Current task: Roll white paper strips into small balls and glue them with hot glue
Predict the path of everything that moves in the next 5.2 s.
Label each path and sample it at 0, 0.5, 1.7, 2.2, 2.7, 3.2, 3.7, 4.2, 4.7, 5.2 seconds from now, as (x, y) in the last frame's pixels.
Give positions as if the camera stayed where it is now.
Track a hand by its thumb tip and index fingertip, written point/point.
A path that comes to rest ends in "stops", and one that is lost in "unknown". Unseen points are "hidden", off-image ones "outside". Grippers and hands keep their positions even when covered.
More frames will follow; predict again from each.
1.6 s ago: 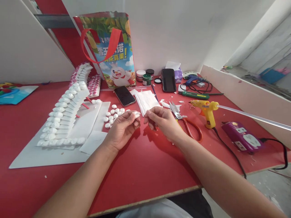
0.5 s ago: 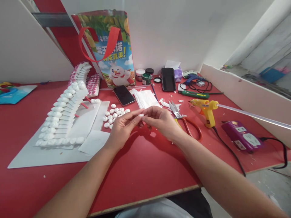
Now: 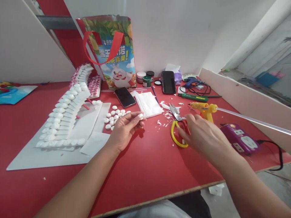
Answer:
small white paper ball: (141, 116) (142, 116) hidden (151, 125) (149, 122) (145, 119) (145, 119) (145, 118) stops
scissors with yellow and red handles: (179, 119) (184, 120) (161, 131) (168, 136) (174, 131) (179, 119) (162, 132) (161, 132) (161, 132) (182, 119)
left hand: (143, 117)/(143, 114) (144, 119)/(142, 115) (146, 123)/(145, 123) (152, 125)/(151, 125) (150, 125)/(149, 119) (148, 121)/(146, 117) (148, 124)/(144, 117) (148, 123)/(143, 119) (148, 122)/(143, 121) (144, 118)/(145, 114)
right hand: (180, 126)/(185, 126) (185, 130)/(185, 123) (154, 144)/(162, 129) (163, 144)/(170, 135) (165, 144)/(176, 127) (171, 127)/(179, 118) (153, 148)/(162, 127) (152, 145)/(161, 127) (155, 141)/(160, 131) (181, 125)/(186, 123)

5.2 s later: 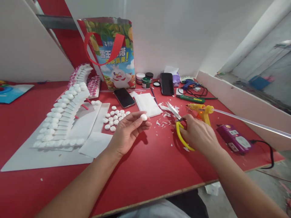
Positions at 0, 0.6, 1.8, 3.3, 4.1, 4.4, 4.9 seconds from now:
left hand: (144, 118)/(145, 114) (145, 117)/(144, 121) (143, 120)/(146, 116) (145, 123)/(148, 116) (142, 118)/(142, 117) (141, 115)/(141, 120) (142, 120)/(141, 114)
right hand: (179, 125)/(184, 124) (143, 122)/(141, 119) (141, 120)/(144, 122) (142, 118)/(148, 125) (146, 115)/(154, 121) (148, 111)/(153, 121) (167, 118)/(171, 122)

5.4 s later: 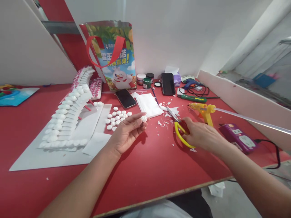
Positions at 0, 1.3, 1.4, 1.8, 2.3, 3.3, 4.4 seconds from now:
scissors with yellow and red handles: (178, 121) (164, 129) (164, 129) (164, 129) (167, 131) (175, 125) (170, 127)
left hand: (144, 120)/(144, 114) (149, 124)/(146, 120) (149, 124)/(147, 120) (148, 124)/(146, 121) (148, 125)/(147, 121) (146, 121)/(145, 117) (146, 122)/(145, 117)
right hand: (185, 133)/(185, 127) (156, 143)/(164, 127) (156, 142)/(164, 127) (156, 142)/(163, 129) (161, 137)/(167, 130) (165, 142)/(174, 123) (161, 141)/(169, 126)

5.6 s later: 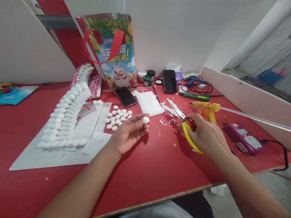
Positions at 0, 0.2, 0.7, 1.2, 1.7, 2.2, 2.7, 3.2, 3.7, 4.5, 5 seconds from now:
small white paper ball: (145, 120) (144, 118) (135, 122) (129, 125) stops
scissors with yellow and red handles: (185, 120) (186, 120) (184, 128) stops
white tissue paper sheet: hidden hidden hidden hidden hidden (149, 104) (148, 100) (148, 127) (145, 126) (143, 135) (147, 139)
left hand: (147, 121)/(148, 117) (146, 118)/(147, 118) (121, 112)/(122, 108) (129, 124)/(131, 127) (130, 112)/(131, 118) (135, 111)/(135, 119) (137, 107)/(139, 107) (148, 116)/(146, 112) (146, 115)/(142, 111) (149, 116)/(146, 116) (153, 120)/(149, 120)
right hand: (182, 125)/(187, 122) (188, 126)/(192, 125) (161, 126)/(154, 110) (167, 129)/(163, 132) (158, 110)/(156, 111) (150, 113)/(153, 109) (159, 105)/(159, 106) (146, 115)/(151, 116) (160, 97)/(173, 110) (149, 111)/(159, 116) (143, 120)/(155, 124)

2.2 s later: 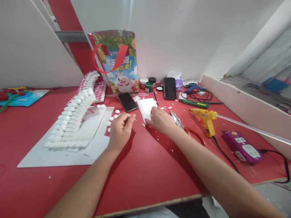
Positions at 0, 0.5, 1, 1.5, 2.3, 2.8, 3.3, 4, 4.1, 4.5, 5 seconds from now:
white tissue paper sheet: (148, 109) (147, 106) (146, 132) (143, 131) (141, 139) (144, 143) (151, 144) (162, 117) (162, 117) (164, 113) (167, 110)
left hand: (134, 116)/(134, 123) (136, 112)/(139, 113) (146, 122)/(145, 117) (144, 120)/(141, 116) (147, 122)/(145, 121) (151, 125)/(148, 125) (150, 123)/(152, 124) (146, 123)/(145, 125) (151, 128)/(148, 129) (139, 122)/(142, 120) (151, 140)/(149, 126)
right hand: (150, 118)/(152, 114) (157, 111)/(157, 112) (145, 121)/(150, 121) (158, 104)/(170, 116) (146, 116)/(156, 122) (141, 125)/(152, 129) (152, 109)/(160, 117) (158, 109)/(165, 111) (158, 109)/(165, 111) (161, 105)/(170, 109) (165, 102)/(172, 106)

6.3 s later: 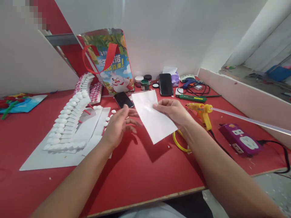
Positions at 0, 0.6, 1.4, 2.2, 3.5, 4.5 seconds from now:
white tissue paper sheet: (153, 116) (146, 126) (151, 131) (147, 129) (148, 131) (160, 135)
left hand: (132, 108)/(136, 116) (130, 117)/(133, 113) (133, 119)/(138, 121) (130, 123)/(135, 120) (136, 121)/(138, 121) (133, 125)/(144, 123)
right hand: (150, 105)/(159, 108) (142, 118)/(141, 113) (148, 119)/(144, 122) (147, 121)/(143, 118) (144, 125)/(142, 129) (137, 128)/(140, 131)

